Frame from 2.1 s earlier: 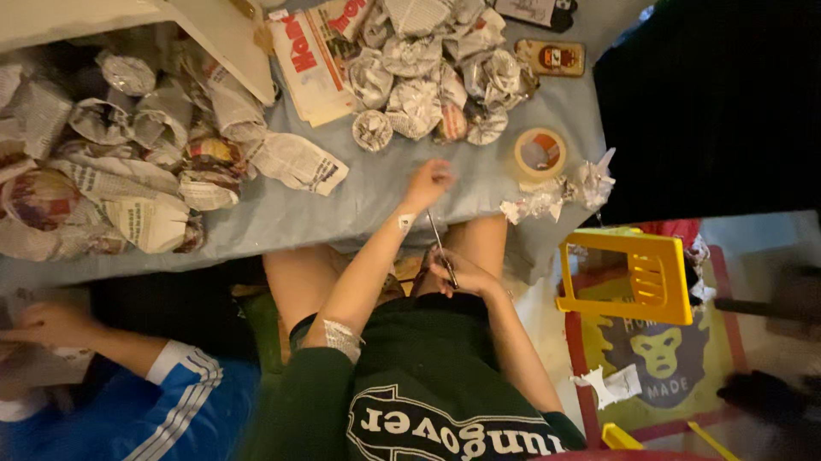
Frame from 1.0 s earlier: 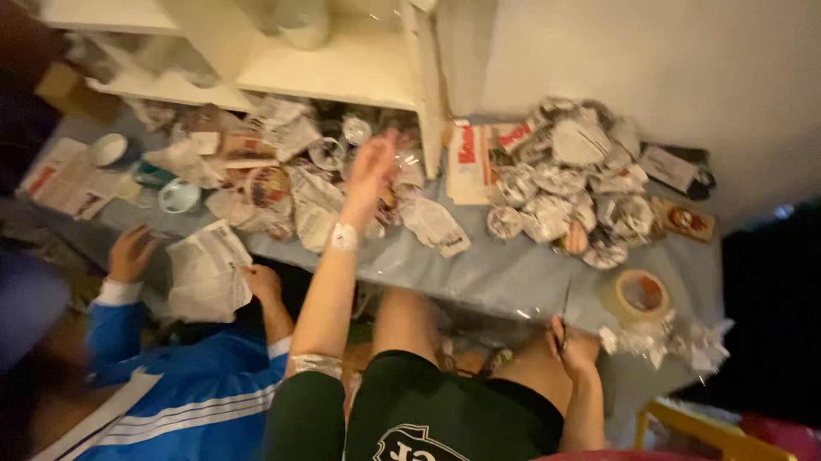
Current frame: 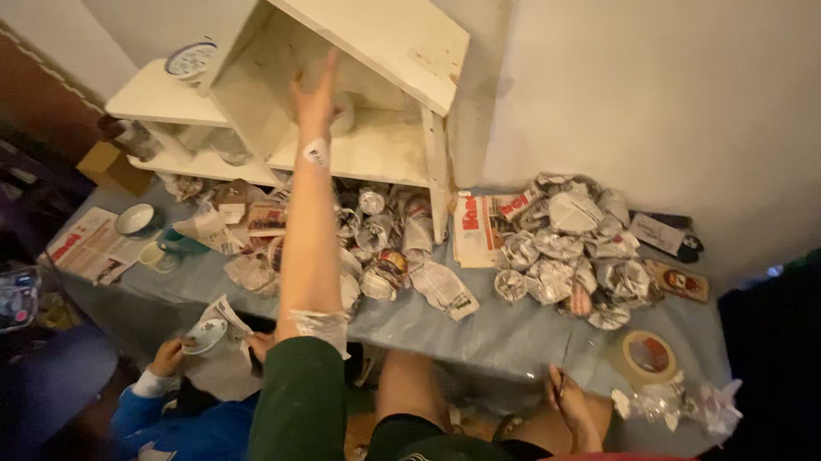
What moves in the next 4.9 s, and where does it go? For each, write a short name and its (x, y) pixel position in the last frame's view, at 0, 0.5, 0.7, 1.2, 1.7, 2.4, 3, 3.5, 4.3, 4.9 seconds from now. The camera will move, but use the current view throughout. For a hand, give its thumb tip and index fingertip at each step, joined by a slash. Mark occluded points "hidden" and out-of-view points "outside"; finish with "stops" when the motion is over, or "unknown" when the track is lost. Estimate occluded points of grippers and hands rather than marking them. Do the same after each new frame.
black-handled scissors: (561, 376) (551, 402) (554, 406) (550, 422) (589, 408) (599, 426) outside outside (597, 438) (604, 408)
strip of clear tape: hidden hidden (566, 355) (568, 358) (571, 369) (548, 362) (569, 405) (573, 392) (581, 372) (594, 371)
left hand: (332, 62)/(309, 67) (525, 311)/(525, 306) (586, 359)/(575, 347) (578, 362)/(576, 352) (583, 363)/(585, 351) (546, 364)/(549, 352) (562, 407)/(572, 400) (546, 372)/(538, 350) (594, 370)/(593, 364) (607, 361)/(604, 362)
right hand: (550, 359)/(541, 373) (545, 375)/(535, 384) (541, 383)/(533, 387) (537, 408)/(531, 412) (581, 391)/(558, 399) (588, 420)/(583, 435) (601, 460)/outside (592, 455)/outside (599, 424)/(571, 433) (605, 396)/(573, 396)

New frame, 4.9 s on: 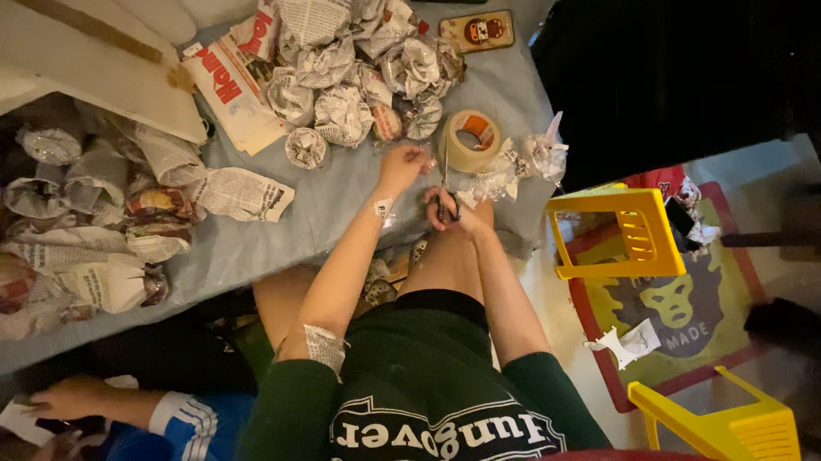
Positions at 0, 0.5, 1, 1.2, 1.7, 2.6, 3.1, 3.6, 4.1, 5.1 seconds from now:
black-handled scissors: (445, 195) (449, 195) (449, 192) (441, 215) (385, 166) (350, 173) (383, 173) (476, 155) (473, 152) (489, 123)
roll of clear packing tape: (471, 138) (471, 138) (471, 138) (471, 138) (471, 138) (471, 138) (471, 138) (471, 138) (465, 137) (514, 84)
strip of clear tape: (428, 163) (422, 163) (413, 163) (389, 160) (164, 206) outside hidden hidden hidden hidden
left hand: (435, 146)/(434, 148) (433, 145)/(430, 149) (417, 142)/(419, 144) (399, 151)/(397, 149) (162, 191)/(162, 188) outside (76, 237)/(98, 242) (289, 224)/(289, 221) (290, 238)/(289, 234) (311, 189)/(292, 173)
right hand: (440, 184)/(419, 200) (432, 185)/(429, 202) (427, 187)/(435, 204) (426, 220)/(430, 226) (383, 184)/(389, 164) (357, 187)/(347, 164) (387, 185)/(383, 161) (471, 167)/(480, 145) (475, 164)/(480, 140) (486, 131)/(493, 120)

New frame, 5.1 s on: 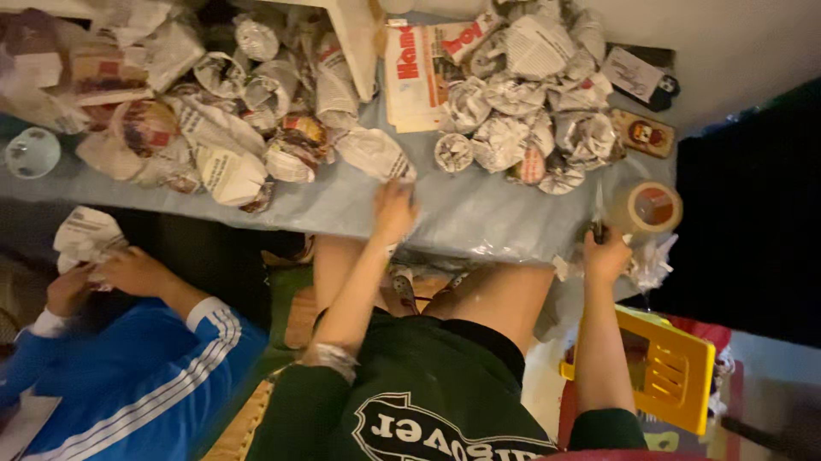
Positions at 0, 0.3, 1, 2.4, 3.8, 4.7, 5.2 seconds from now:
black-handled scissors: (599, 225) (591, 209) (594, 222) stops
left hand: (420, 199)/(411, 178) (406, 192)/(402, 180) (400, 151)/(397, 141) (389, 147)/(391, 143) (476, 167)/(453, 130) (426, 131)/(401, 107) (411, 85)/(395, 95)
right hand: (592, 230)/(603, 225) (581, 204)/(594, 205) (472, 229)/(537, 197) (471, 223)/(539, 191) (492, 230)/(552, 209) (492, 232)/(551, 211) (492, 235)/(550, 216)

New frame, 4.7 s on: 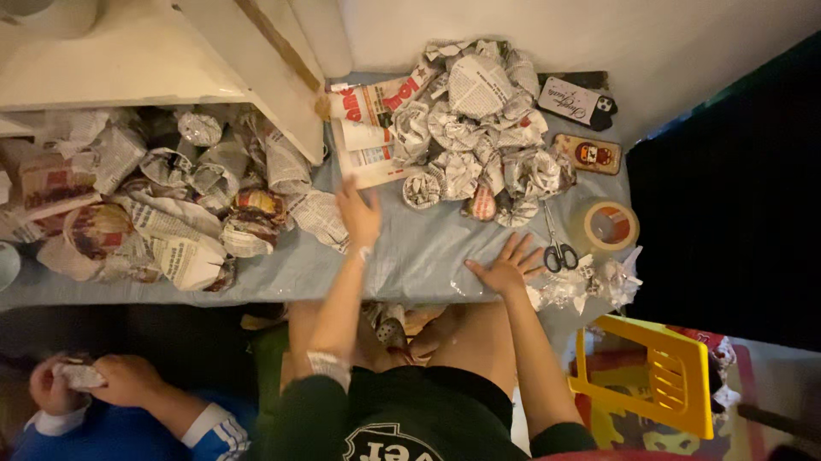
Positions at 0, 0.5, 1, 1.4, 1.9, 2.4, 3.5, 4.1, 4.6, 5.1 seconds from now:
folded newspaper with red masthead: (368, 134) (367, 133) (370, 155) stops
left hand: (379, 182)/(350, 163) (358, 139)/(346, 149) (368, 176)/(365, 188) (368, 184)/(372, 194) (376, 196)/(385, 212) (293, 256)/(299, 244) (317, 262)/(322, 251) (332, 259)/(333, 246) (296, 263)/(303, 250) (288, 260)/(297, 250)
right hand: (464, 264)/(519, 234) (466, 267)/(520, 239) (463, 266)/(518, 236) (461, 265)/(515, 235) (466, 257)/(521, 225) (468, 241)/(518, 209) (438, 219)/(443, 196) (439, 216)/(441, 189) (384, 225)/(372, 206) (359, 239)/(351, 227)

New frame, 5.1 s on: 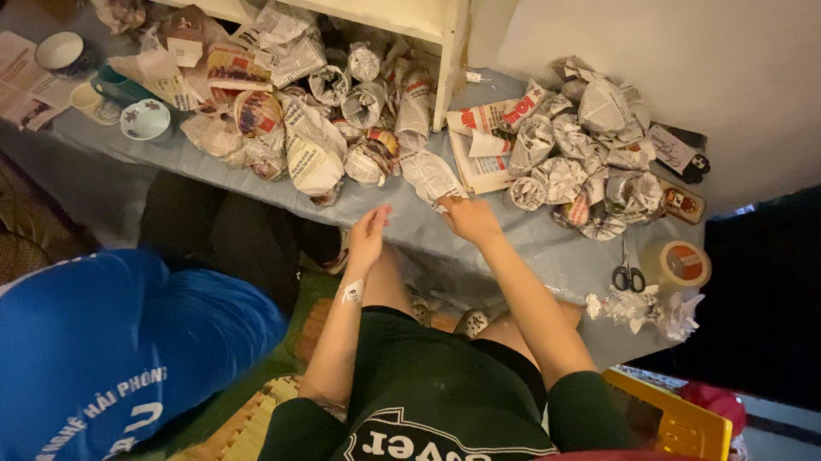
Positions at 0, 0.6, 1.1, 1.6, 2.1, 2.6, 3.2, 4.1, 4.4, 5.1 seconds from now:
left hand: (382, 210)/(389, 206) (389, 214)/(395, 210) (385, 215)/(392, 207) (375, 216)/(388, 208) (386, 218)/(391, 209) (386, 219)/(394, 213) (396, 215)/(405, 214) (416, 210)/(426, 211) (443, 209)/(443, 205) (486, 129)/(480, 117)
right hand: (446, 215)/(443, 202) (452, 217)/(449, 204) (447, 213)/(446, 190) (442, 227)/(443, 213) (459, 234)/(467, 219) (464, 254)/(467, 228) (469, 260)/(462, 231) (474, 271)/(459, 240) (473, 273)/(461, 242) (466, 270)/(461, 247)

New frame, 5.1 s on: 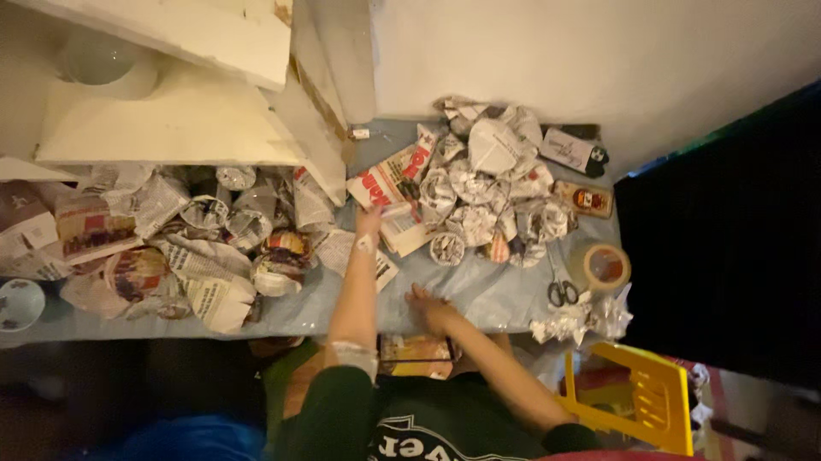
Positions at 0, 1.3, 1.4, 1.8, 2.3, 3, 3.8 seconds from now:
folded newspaper with red masthead: (394, 195) (394, 200) (400, 208) (399, 203) (380, 144) (386, 149) (386, 149)
brown cardboard box: hidden hidden hidden hidden (35, 386) (0, 328) (141, 350)
left hand: (385, 186)/(376, 173) (393, 211)/(379, 220) (400, 215)/(383, 213) (374, 178)/(370, 181) (365, 176)/(357, 183) outside (472, 375)/(326, 351)
right hand: (414, 315)/(404, 290) (443, 259)/(438, 246) (451, 244)/(450, 223) (452, 236)/(451, 213) (444, 233)/(445, 209) (208, 194)/(212, 148) (403, 211)/(380, 197)

